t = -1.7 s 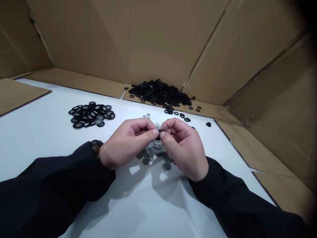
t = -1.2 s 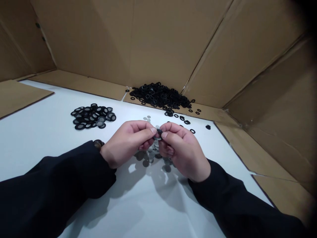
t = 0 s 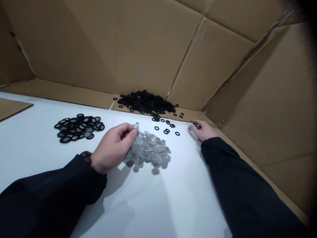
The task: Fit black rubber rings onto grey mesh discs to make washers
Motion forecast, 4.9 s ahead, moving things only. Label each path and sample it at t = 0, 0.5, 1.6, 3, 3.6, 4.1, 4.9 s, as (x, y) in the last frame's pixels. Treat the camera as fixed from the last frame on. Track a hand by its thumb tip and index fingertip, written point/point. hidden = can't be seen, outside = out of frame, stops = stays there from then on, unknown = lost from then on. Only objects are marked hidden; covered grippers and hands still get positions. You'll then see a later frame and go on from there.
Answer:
black rubber ring: (167, 131) (167, 131) (161, 128) (148, 143) (148, 141) (146, 141) (136, 136)
left hand: (141, 130)/(137, 138) (141, 130)/(137, 138) (143, 134)/(141, 136) (147, 139)/(146, 150) (147, 140)/(150, 130) (148, 143)/(153, 134) (140, 139)/(137, 134)
right hand: (191, 127)/(191, 123) (186, 125)/(184, 122) (163, 131)/(160, 125) (146, 151)/(152, 140) (151, 135)/(152, 148) (164, 125)/(152, 145) (150, 139)/(154, 146)

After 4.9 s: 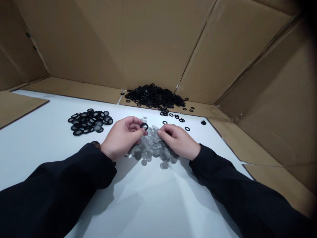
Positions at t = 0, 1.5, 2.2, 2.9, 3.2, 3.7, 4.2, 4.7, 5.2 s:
black rubber ring: (144, 126) (144, 127) (150, 131) (150, 133) (150, 137) (151, 134) (150, 132) (150, 131) (150, 129)
left hand: (147, 131)/(145, 127) (146, 131)/(146, 129) (151, 134)/(151, 135) (153, 137)/(152, 140) (152, 144)/(152, 146) (154, 135)/(152, 136) (154, 134)/(153, 135) (154, 130)/(150, 134) (155, 128)/(152, 133)
right hand: (158, 132)/(163, 139) (156, 138)/(153, 136) (154, 131)/(154, 134) (154, 132)/(154, 135) (153, 138)/(154, 140) (153, 133)/(155, 135) (153, 131)/(155, 133) (152, 132)/(154, 136) (153, 129)/(153, 134)

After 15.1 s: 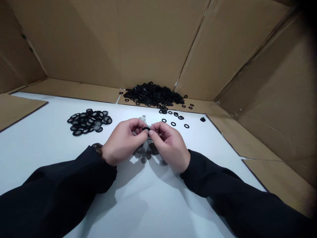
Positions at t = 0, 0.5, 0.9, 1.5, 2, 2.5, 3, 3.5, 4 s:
left hand: (151, 132)/(148, 132) (151, 133)/(148, 137) (152, 132)/(149, 136) (153, 131)/(150, 134) (152, 131)/(151, 135) (152, 133)/(148, 136) (150, 132)/(148, 136) (150, 130)/(147, 132) (153, 135)/(152, 138)

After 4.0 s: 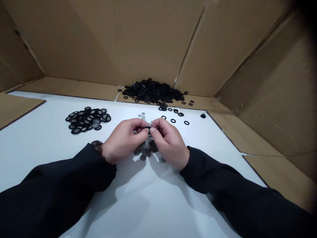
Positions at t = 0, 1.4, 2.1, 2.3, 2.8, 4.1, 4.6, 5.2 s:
black rubber ring: (173, 120) (173, 120) (173, 120) (173, 120) (173, 120) (173, 120) (171, 116) (170, 114)
left hand: (152, 132)/(150, 135) (150, 131)/(148, 133) (150, 125)/(147, 130) (151, 127)/(147, 132) (150, 127)/(147, 131) (153, 133)/(150, 138) (148, 126)/(146, 130) (109, 110)/(114, 113)
right hand: (152, 129)/(153, 133) (150, 128)/(149, 129) (149, 128)/(150, 130) (150, 129)/(151, 132) (147, 137)/(150, 125) (148, 141)/(145, 123) (156, 128)/(151, 112) (166, 113)/(164, 115)

